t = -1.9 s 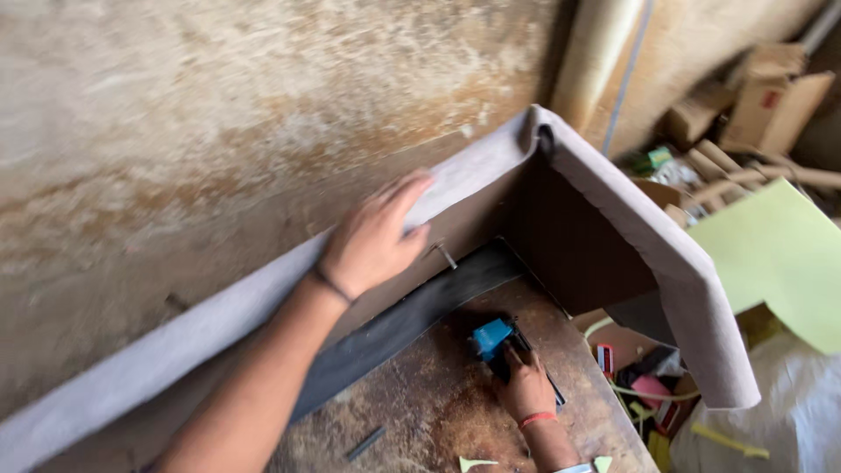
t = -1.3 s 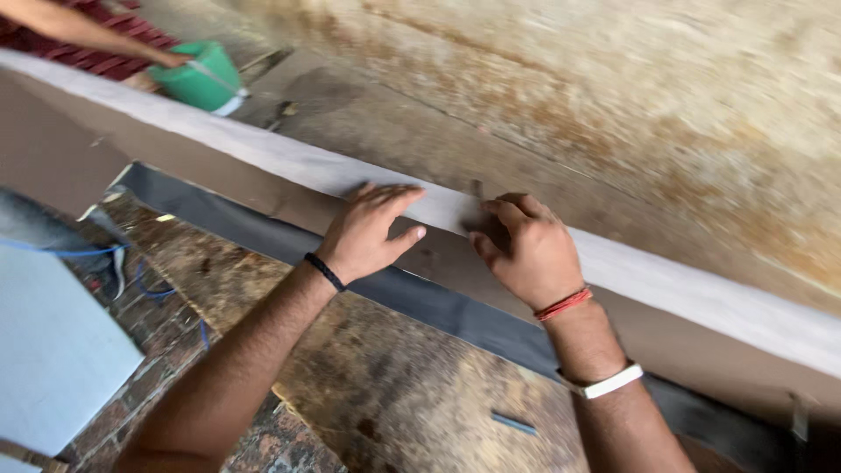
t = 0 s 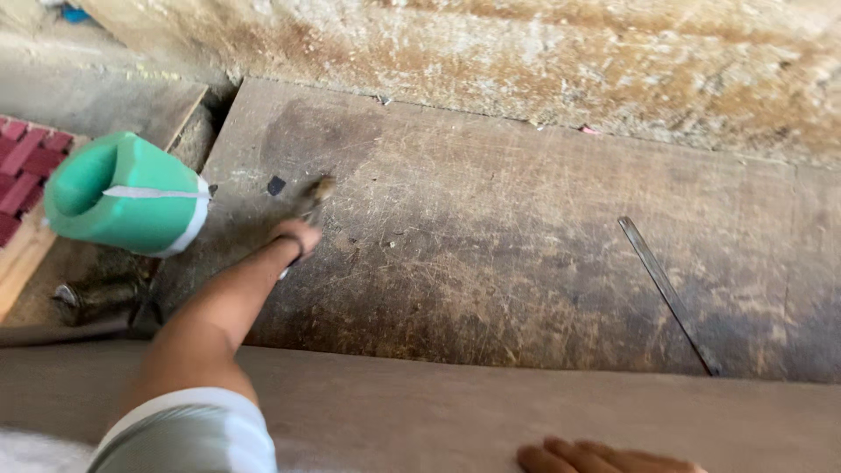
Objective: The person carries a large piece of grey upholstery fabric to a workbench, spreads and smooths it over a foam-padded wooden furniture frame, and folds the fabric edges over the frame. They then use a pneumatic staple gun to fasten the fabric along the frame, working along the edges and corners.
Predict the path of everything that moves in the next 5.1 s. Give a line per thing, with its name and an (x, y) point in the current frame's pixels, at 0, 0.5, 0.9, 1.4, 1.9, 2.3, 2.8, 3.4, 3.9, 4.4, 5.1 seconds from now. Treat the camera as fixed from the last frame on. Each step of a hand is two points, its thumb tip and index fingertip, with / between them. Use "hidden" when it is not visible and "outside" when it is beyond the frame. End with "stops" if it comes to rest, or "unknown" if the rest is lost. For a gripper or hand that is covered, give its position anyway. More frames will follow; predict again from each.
large brass-handled scissors: (307, 213) outside outside outside outside outside outside outside outside outside outside
grey upholstery fabric: (39, 453) (39, 453) (39, 453) (39, 453) outside outside outside outside outside outside outside
left hand: (310, 236)/(312, 234) (766, 314)/(799, 306) outside outside outside outside outside outside outside outside outside
right hand: outside/(519, 444) outside outside outside outside outside outside outside outside outside outside

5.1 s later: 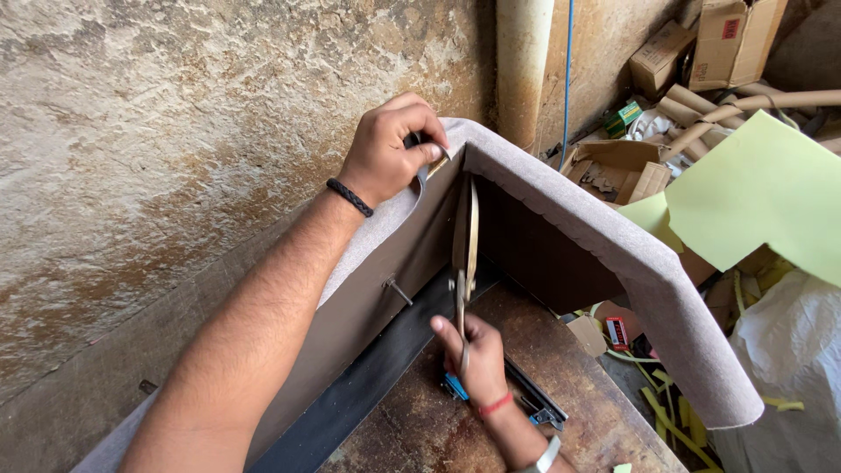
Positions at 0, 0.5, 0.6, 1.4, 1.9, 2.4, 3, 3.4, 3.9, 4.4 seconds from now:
blue pneumatic staple gun: (513, 390) (513, 390) (513, 390) (513, 390) (513, 390) (513, 390) (513, 390) (513, 390) (498, 380) (525, 326)
large brass-handled scissors: (463, 279) (441, 412) (443, 408) (424, 400) stops
grey upholstery fabric: (388, 221) (396, 216) (393, 213) (471, 128) (416, 203) (402, 200) (413, 211) (467, 149) (469, 135) (464, 136)
left hand: (439, 147)/(441, 147) (440, 127)/(438, 114) (437, 119)/(437, 110) (465, 143)/(472, 154) (459, 125)/(475, 144) (472, 131)/(486, 130) (480, 136)/(499, 108) (470, 166)/(455, 134) (472, 154)/(451, 121) (467, 163)/(438, 127)
right hand: (436, 328)/(451, 349) (450, 452)/(451, 433) (454, 441)/(450, 426) (489, 130)/(463, 155) (487, 176)/(468, 185) (477, 147)/(462, 173) (487, 183)/(473, 197) (479, 176)/(462, 182) (478, 421)/(493, 379) (505, 330)/(508, 317)

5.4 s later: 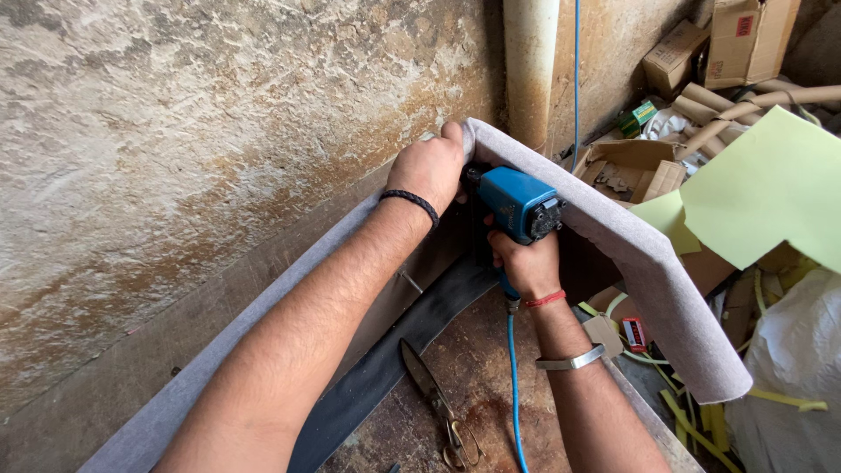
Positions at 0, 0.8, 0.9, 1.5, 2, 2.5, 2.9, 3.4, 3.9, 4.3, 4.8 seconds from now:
blue pneumatic staple gun: (513, 221) (469, 227) (470, 227) (497, 290) (475, 347) (475, 347) (475, 347) (513, 365) (521, 300) (496, 219) (460, 249)
grey upholstery fabric: (467, 139) (464, 154) (465, 150) (395, 204) (390, 207) (393, 240) (433, 211) (437, 179) (437, 169) (434, 168) (429, 168)
left hand: (454, 180)/(441, 144) (422, 205)/(437, 143) (421, 212)/(442, 140) (379, 246)/(364, 210) (370, 243)/(352, 247) (399, 191)/(430, 189) (434, 211)/(431, 150) (425, 207)/(435, 136) (422, 202)/(429, 136) (416, 209)/(416, 144) (403, 223)/(414, 142)
right hand: (492, 236)/(490, 222) (486, 257)/(495, 198) (489, 254)/(496, 200) (502, 307)/(519, 269) (431, 197)/(406, 235) (429, 229)/(417, 264) (430, 243)/(418, 272) (468, 328)/(481, 323) (505, 309)/(511, 298) (471, 223)/(475, 215) (441, 255)/(448, 237)

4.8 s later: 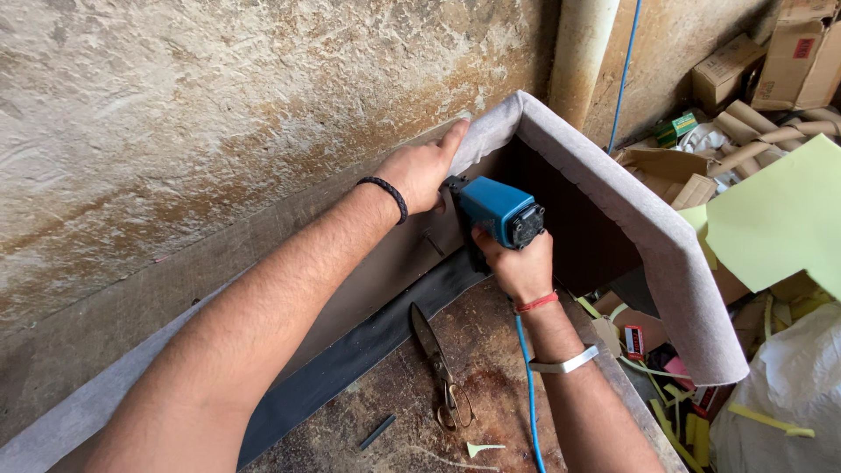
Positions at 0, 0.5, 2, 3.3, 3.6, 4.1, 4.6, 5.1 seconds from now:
blue pneumatic staple gun: (494, 226) (523, 320) (535, 358) (452, 260) (433, 276) (404, 289) (372, 411) (385, 435)
grey upholstery fabric: (473, 145) (343, 226) (411, 204) (413, 193) (414, 193) (384, 206) (274, 280) (298, 281)
left hand: (438, 196)/(462, 116) (314, 198)/(339, 230) (393, 235)/(421, 161) (391, 229)/(419, 155) (380, 233)/(415, 154) (357, 272)/(383, 172) (229, 305)/(263, 263) (266, 268)/(312, 279)
right hand: (474, 230)/(482, 214) (496, 324)/(515, 304) (460, 348)/(475, 322) (446, 260)/(448, 245) (424, 273)/(425, 261) (399, 288)/(399, 280) (358, 398)/(370, 365) (344, 263)/(333, 280)

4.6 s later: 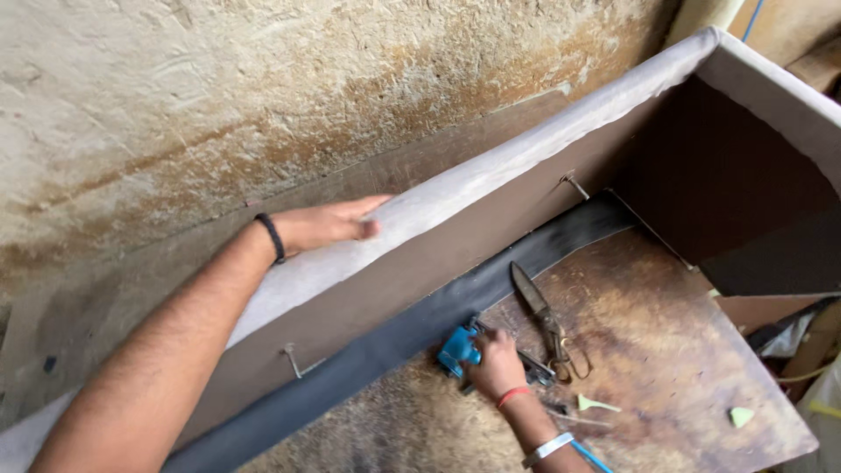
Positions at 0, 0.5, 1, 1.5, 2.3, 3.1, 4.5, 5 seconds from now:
blue pneumatic staple gun: (484, 360) (510, 379) (510, 379) (499, 374) (570, 230) (505, 266) (507, 362) (507, 362)
grey upholstery fabric: (407, 214) (431, 218) (454, 236) (514, 177) (501, 170) (489, 172) (421, 196) (355, 249)
left hand: (375, 229)/(388, 202) (398, 204)/(429, 224) (503, 203)/(518, 145) (491, 204)/(524, 135) (475, 200)/(504, 134) (447, 233)/(491, 140) (400, 228)/(393, 181) (294, 253)/(313, 283)
right hand: (457, 352)/(467, 322) (494, 196)/(479, 214) (498, 230)/(479, 245) (471, 381)/(496, 351) (546, 224)/(553, 214) (486, 262)/(491, 263) (483, 288)/(482, 270) (410, 214)/(397, 243)

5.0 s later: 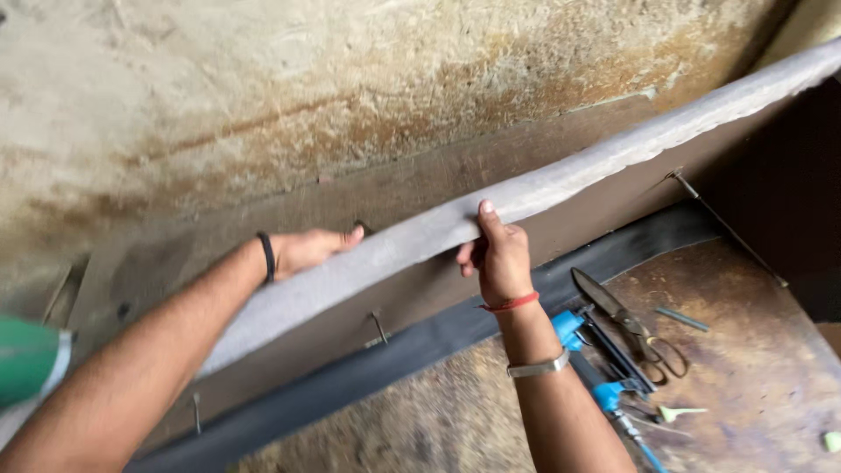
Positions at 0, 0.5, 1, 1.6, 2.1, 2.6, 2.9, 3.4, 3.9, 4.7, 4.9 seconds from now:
blue pneumatic staple gun: (594, 360) (594, 360) (594, 360) (584, 351) (599, 261) (550, 282) (525, 292) (584, 273) (542, 285) (515, 385) (515, 385)
grey upholstery fabric: (420, 236) (472, 250) (498, 227) (511, 207) (510, 202) (514, 201) (516, 198) (514, 195) (508, 194) (348, 264) (356, 277)
left hand: (358, 235)/(370, 267) (506, 200)/(536, 191) (490, 238)/(521, 174) (481, 234)/(532, 171) (479, 233)/(526, 170) (471, 235)/(529, 166) (467, 237)/(532, 163) (467, 245)/(527, 163) (468, 243)/(518, 160) (301, 266)/(315, 281) (348, 260)/(370, 273)
right hand: (486, 206)/(468, 234) (509, 261)/(482, 288) (489, 248)/(471, 275) (570, 360)/(595, 332) (575, 268)/(581, 247) (530, 286)/(531, 271) (507, 292)/(510, 278) (554, 268)/(561, 247) (527, 291)/(527, 284) (385, 243)/(375, 277) (394, 252)/(384, 287)

